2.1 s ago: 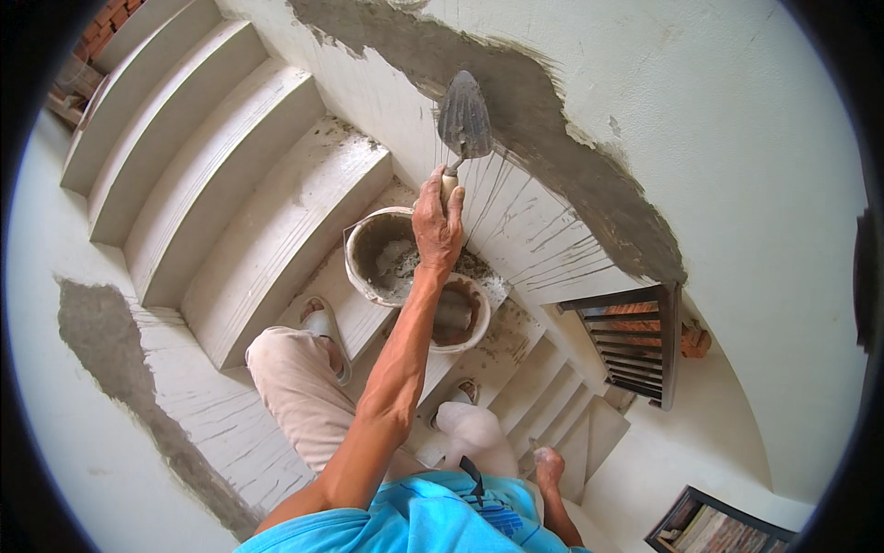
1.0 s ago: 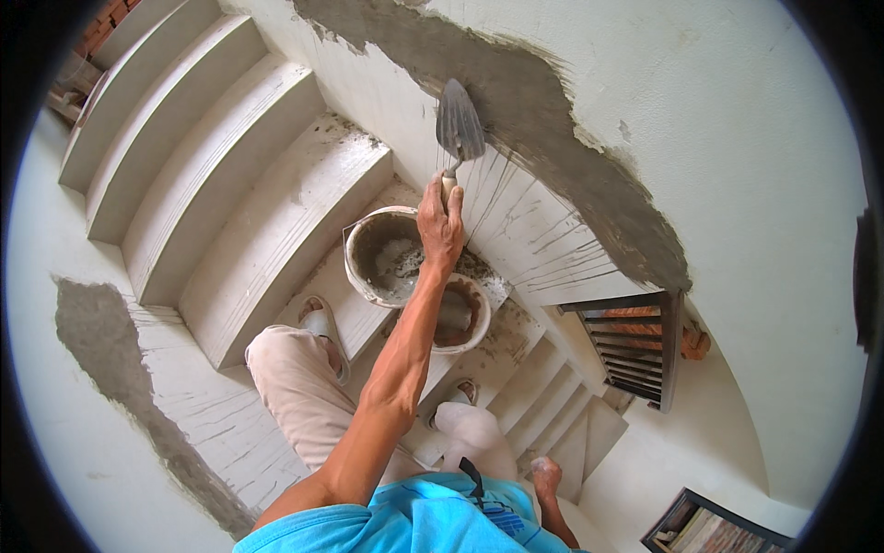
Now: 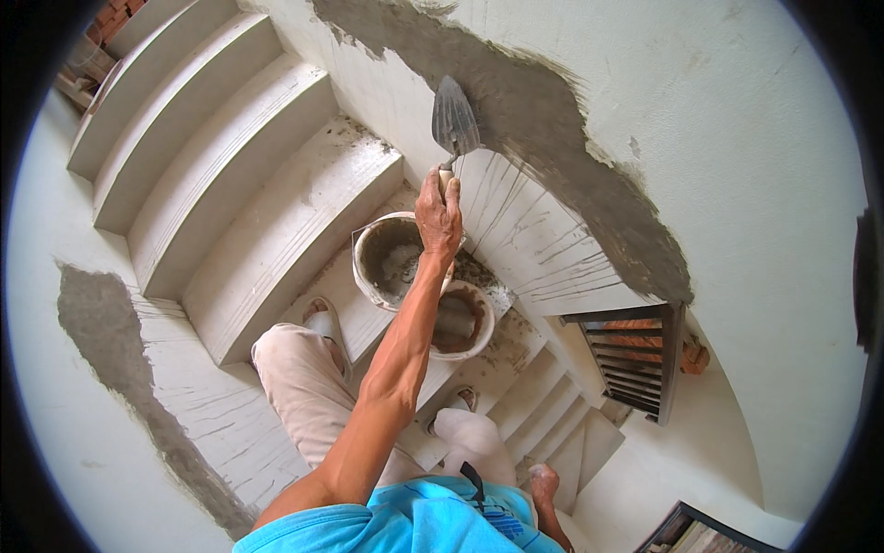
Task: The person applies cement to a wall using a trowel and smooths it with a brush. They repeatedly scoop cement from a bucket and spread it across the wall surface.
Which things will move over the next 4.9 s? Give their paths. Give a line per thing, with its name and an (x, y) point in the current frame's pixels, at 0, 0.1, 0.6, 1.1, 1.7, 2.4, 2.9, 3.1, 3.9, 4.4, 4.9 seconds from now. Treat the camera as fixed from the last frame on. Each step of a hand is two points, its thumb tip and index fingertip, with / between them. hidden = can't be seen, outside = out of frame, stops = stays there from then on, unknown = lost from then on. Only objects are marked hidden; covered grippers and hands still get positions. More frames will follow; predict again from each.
steel trowel with wooden handle: (454, 133) (458, 115) (447, 114) (470, 139) (468, 145) (463, 139) (465, 154) (475, 115) (486, 116) (487, 118) (493, 126)
left hand: (454, 178)/(440, 163) (459, 167)/(443, 152) (451, 162)/(439, 153) (466, 184)/(453, 170) (464, 192)/(454, 181) (467, 192)/(452, 174) (468, 198)/(453, 182) (480, 168)/(464, 150) (494, 168)/(477, 149) (490, 173)/(478, 157) (491, 183)/(481, 168)
right hand: (535, 469)/(531, 470) (536, 468)/(532, 469) (530, 467)/(530, 471) (532, 468)/(530, 469) (536, 466)/(532, 467) (534, 468)/(530, 470) (538, 472)/(534, 470) (541, 470)/(539, 468) (552, 461)/(547, 462) (546, 459)/(541, 460) (540, 463)/(537, 462)

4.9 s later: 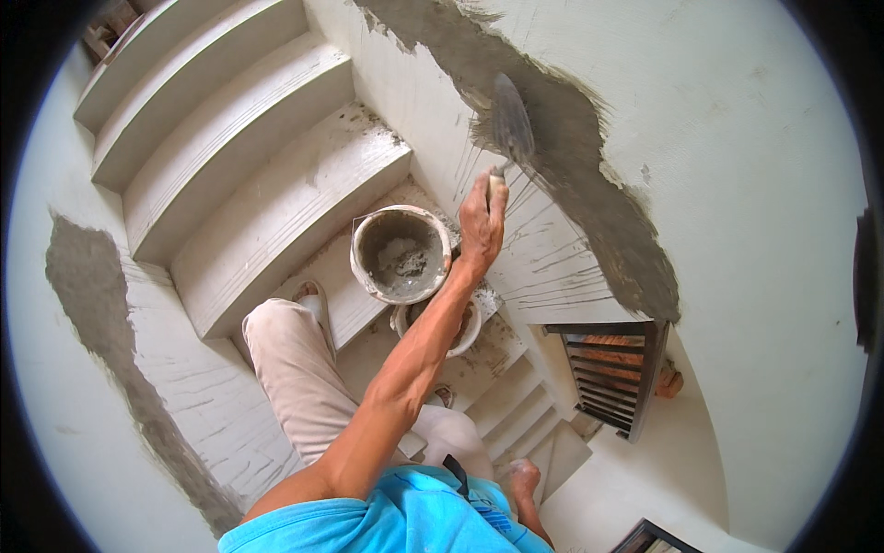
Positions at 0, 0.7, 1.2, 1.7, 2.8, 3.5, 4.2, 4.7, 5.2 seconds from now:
steel trowel with wooden handle: (511, 134) (515, 150) (565, 260) (514, 293) (369, 204) (391, 242) (387, 198) (382, 178) (394, 152)
paintbrush with wooden handle: hidden hidden hidden hidden (434, 341) (422, 265) (384, 215) (416, 222) (423, 277)
left hand: (502, 188)/(493, 172) (505, 203)/(497, 186) (537, 296)/(534, 275) (470, 312)/(480, 283) (350, 251)/(338, 240) (403, 247)/(405, 255) (391, 226)/(404, 241) (388, 218)/(400, 227) (384, 197)/(375, 205)
right hand: (513, 466)/(510, 465) (506, 465)/(505, 464) (504, 463)/(500, 464) (497, 461)/(495, 462) (445, 365)/(445, 360) (432, 276)/(426, 274) (407, 261)/(404, 256) (426, 249)/(428, 240) (440, 292)/(436, 289)

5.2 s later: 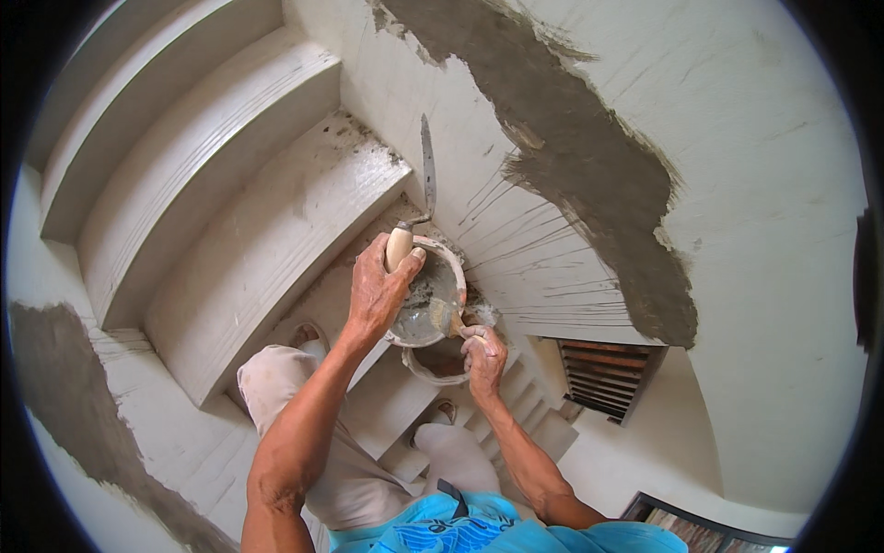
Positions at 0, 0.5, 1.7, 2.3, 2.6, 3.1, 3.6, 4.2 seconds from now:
steel trowel with wooden handle: (427, 194) (426, 133) (415, 94) (410, 79) (413, 84) (420, 97) (404, 88) (401, 89)
paintbrush with wooden handle: (450, 321) (443, 304) (546, 141) (495, 295) (501, 345) (475, 345) (458, 346) (462, 349)
left hand: (421, 252)/(405, 257) (420, 200)/(408, 200) (401, 137)/(394, 147) (404, 125)/(398, 133) (407, 126)/(400, 129) (413, 136)/(405, 140) (400, 129)/(393, 137) (403, 127)/(392, 135)
right hand: (471, 336)/(464, 332) (451, 328)/(453, 318) (548, 191)/(546, 177) (504, 319)/(504, 313) (502, 358)/(501, 353) (445, 364)/(443, 366) (469, 344)/(460, 343) (451, 360)/(445, 364)

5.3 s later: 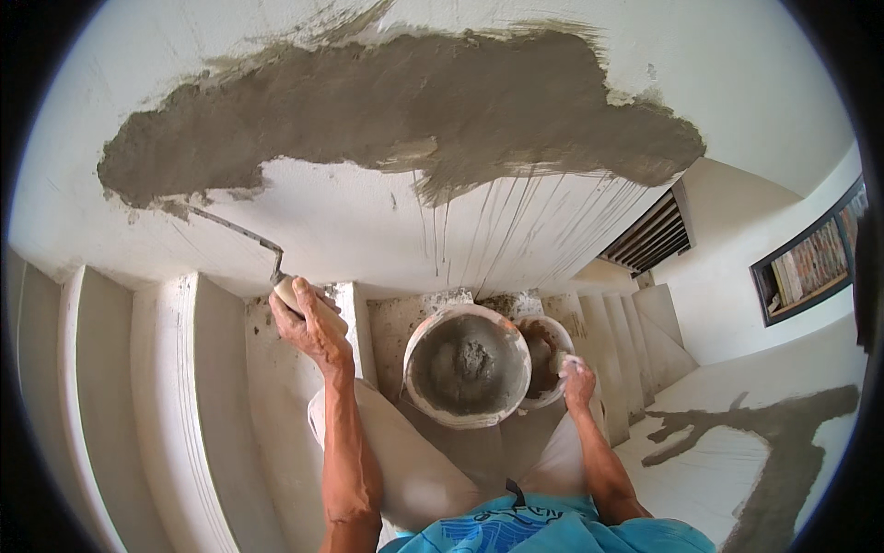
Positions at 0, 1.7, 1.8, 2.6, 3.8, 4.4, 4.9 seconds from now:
paintbrush with wooden handle: (559, 362) (491, 183) (495, 178) (478, 191) (502, 193) (487, 164) (495, 150)
right hand: (569, 367)/(567, 362) (490, 252)/(482, 229) (490, 255)/(483, 232) (483, 258)/(473, 247) (519, 263)/(520, 261) (510, 239)/(509, 235) (519, 232)/(521, 228)

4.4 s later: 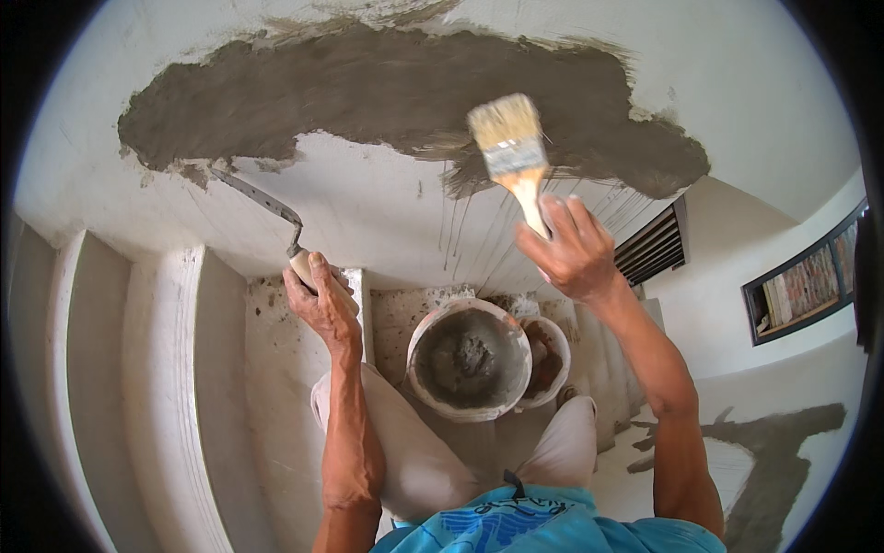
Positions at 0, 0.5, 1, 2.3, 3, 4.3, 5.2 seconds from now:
paintbrush with wooden handle: (515, 159) (525, 146) (573, 170) (508, 195) (504, 188) (605, 157) (598, 257)
right hand: (530, 231)/(531, 227) (540, 225)/(543, 220) (574, 235)/(575, 234) (517, 257)/(521, 258) (511, 256)/(508, 249) (611, 198)/(605, 191) (602, 290)/(599, 279)

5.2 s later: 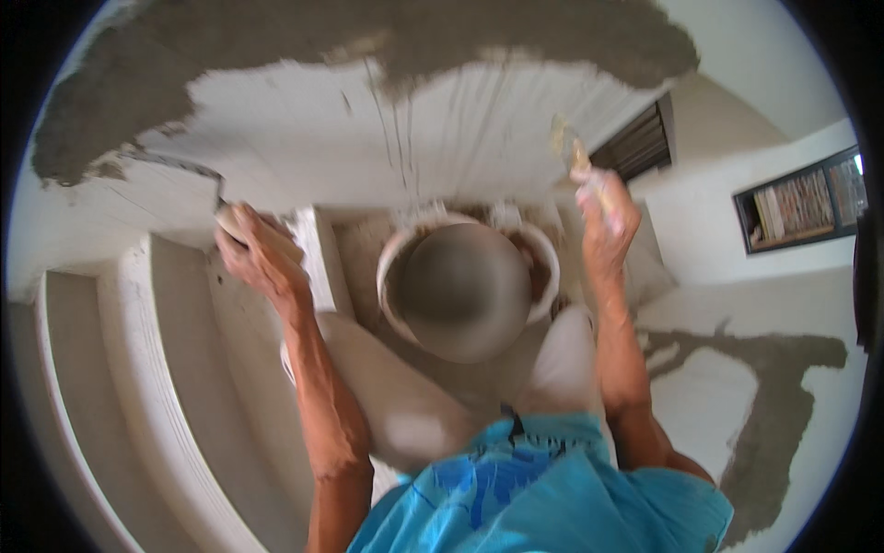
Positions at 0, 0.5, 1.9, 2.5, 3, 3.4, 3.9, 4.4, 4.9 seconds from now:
paintbrush with wooden handle: (573, 152) (529, 256) (524, 94) (539, 16) (535, 9) (414, 26) (594, 10) (567, 21) (476, 33)
right hand: (583, 191)/(578, 177) (532, 264)/(536, 269) (560, 169)/(556, 147) (529, 94)/(534, 73) (547, 79)/(552, 55) (425, 117)/(415, 98) (595, 80)/(593, 65) (560, 91)/(562, 72) (519, 91)/(508, 77)

